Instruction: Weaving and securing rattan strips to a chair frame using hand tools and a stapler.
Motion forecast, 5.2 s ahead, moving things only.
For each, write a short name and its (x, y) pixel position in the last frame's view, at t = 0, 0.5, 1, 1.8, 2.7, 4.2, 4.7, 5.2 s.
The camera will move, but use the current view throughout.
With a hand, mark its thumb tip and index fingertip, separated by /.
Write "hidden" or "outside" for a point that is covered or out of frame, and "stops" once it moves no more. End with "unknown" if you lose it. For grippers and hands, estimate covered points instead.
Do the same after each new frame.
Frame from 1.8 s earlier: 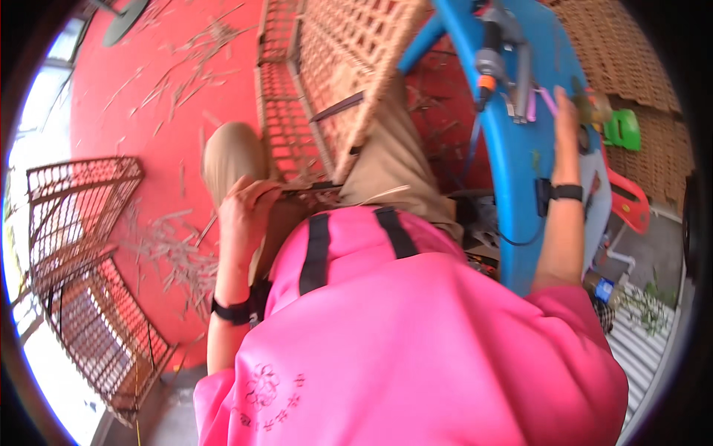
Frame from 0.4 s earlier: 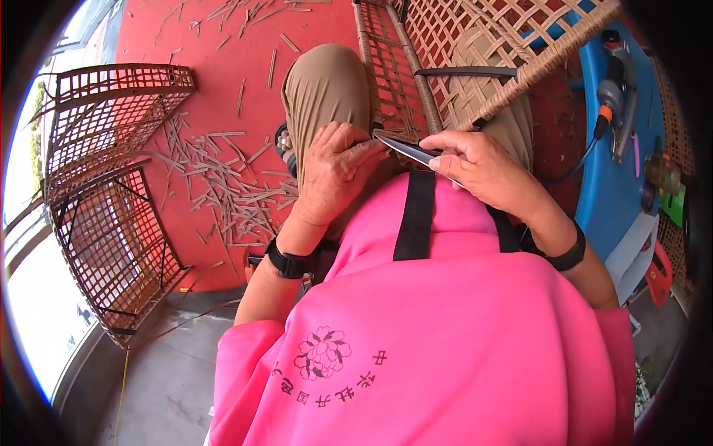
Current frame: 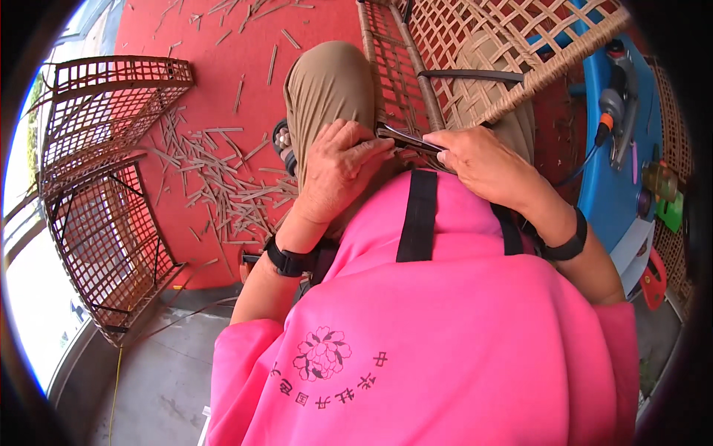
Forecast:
woven rattan chair frame: (468, 54) (467, 51) (474, 47) (485, 49) (477, 49) (465, 55) stops
slim pointed metal hand tool: (410, 140) (402, 141) (390, 127) (389, 113) (385, 120) (401, 130) stops
left hand: (385, 158)/(389, 143) (385, 156)/(391, 143) (383, 144)/(387, 136) (377, 105)/(373, 103) (360, 94)/(366, 95) (372, 116)/(361, 112) (371, 117)/(354, 111) (359, 128)/(364, 129)
right hand: (445, 155)/(440, 150) (426, 164)/(428, 165) (411, 156)/(411, 155) (408, 129)/(409, 131) (400, 198)/(395, 182) (420, 190)/(417, 188) (425, 188)/(418, 184) (431, 179)/(420, 182)

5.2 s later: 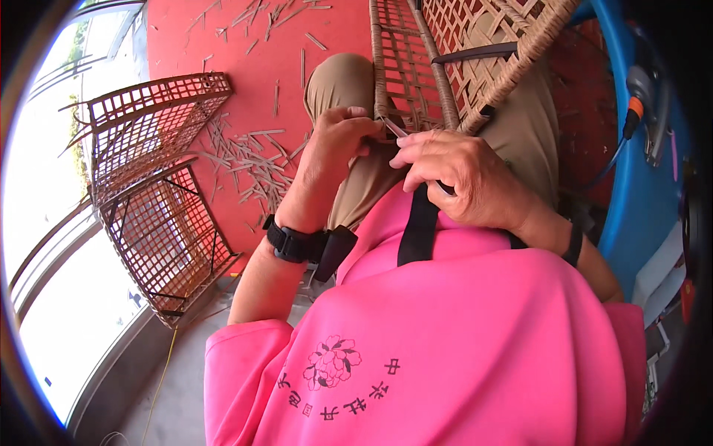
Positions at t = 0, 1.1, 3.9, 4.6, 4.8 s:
woven rattan chair frame: (462, 42) (459, 46) outside (449, 1) (454, 4)
slim pointed metal hand tool: (399, 132) (417, 139) hidden hidden hidden
left hand: (369, 132)/(375, 131) (383, 130)/(370, 123) (393, 95)/(386, 61) (401, 116)/(412, 116) (410, 109)/(419, 117)
right hand: (433, 180)/(419, 184) (442, 168)/(428, 172) unknown

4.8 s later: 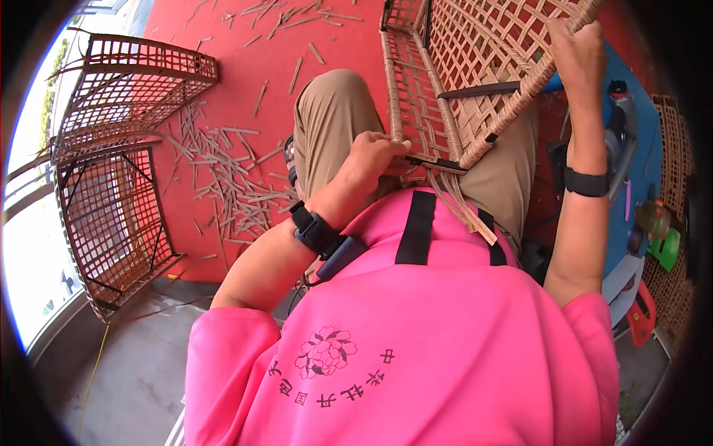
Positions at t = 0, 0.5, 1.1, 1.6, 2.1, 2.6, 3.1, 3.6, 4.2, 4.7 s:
woven rattan chair frame: (474, 65) (464, 64) outside (483, 13) (479, 34) (490, 90) (490, 103) (481, 94) (471, 87) (497, 103)
gray pneumatic staple gun: (621, 120) (621, 120) (621, 120) (621, 120) (621, 120) (615, 124) (587, 142) (514, 186) (502, 107) (489, 171)
left hand: (407, 141)/(410, 149) (397, 125)/(411, 133) (402, 95)/(405, 103) (402, 124)/(405, 130) (400, 118)/(402, 125) (411, 126)/(413, 129) (420, 133)/(419, 128) (413, 139)/(413, 139) (412, 124)/(408, 133) (420, 122)/(417, 118)
right hand: (554, 17)/(570, 26) (544, 6)/outside outside (556, 37)/(577, 34) (627, 193)/(631, 189) (596, 111)/(618, 124) (643, 178)/(653, 153) (591, 226)/(602, 166) (536, 126)/(543, 113) (582, 205)/(565, 178)

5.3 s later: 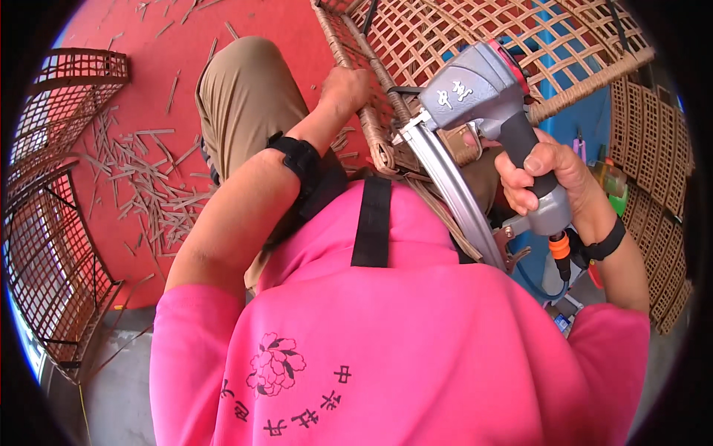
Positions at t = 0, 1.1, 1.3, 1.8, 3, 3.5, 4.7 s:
woven rattan chair frame: (468, 50) (468, 52) (469, 52) (466, 53) (441, 67) (461, 62) (459, 82)
gray pneumatic staple gun: (490, 145) (484, 134) (484, 138) (478, 135) (629, 190) (577, 118) (608, 162)
left hand: (363, 88)/(357, 86) (356, 72)/(363, 83) (361, 71)/(371, 84) (361, 79)/(373, 86) (357, 73)/(352, 76) (371, 117)/(369, 128) (334, 160)/(334, 122)
right hand: (532, 167)/(495, 150) (524, 152)/(468, 146) (519, 159)/(467, 147) (509, 158)/(494, 155) (623, 243)/(617, 185) (558, 106)/(575, 105) (548, 68)/(580, 55)

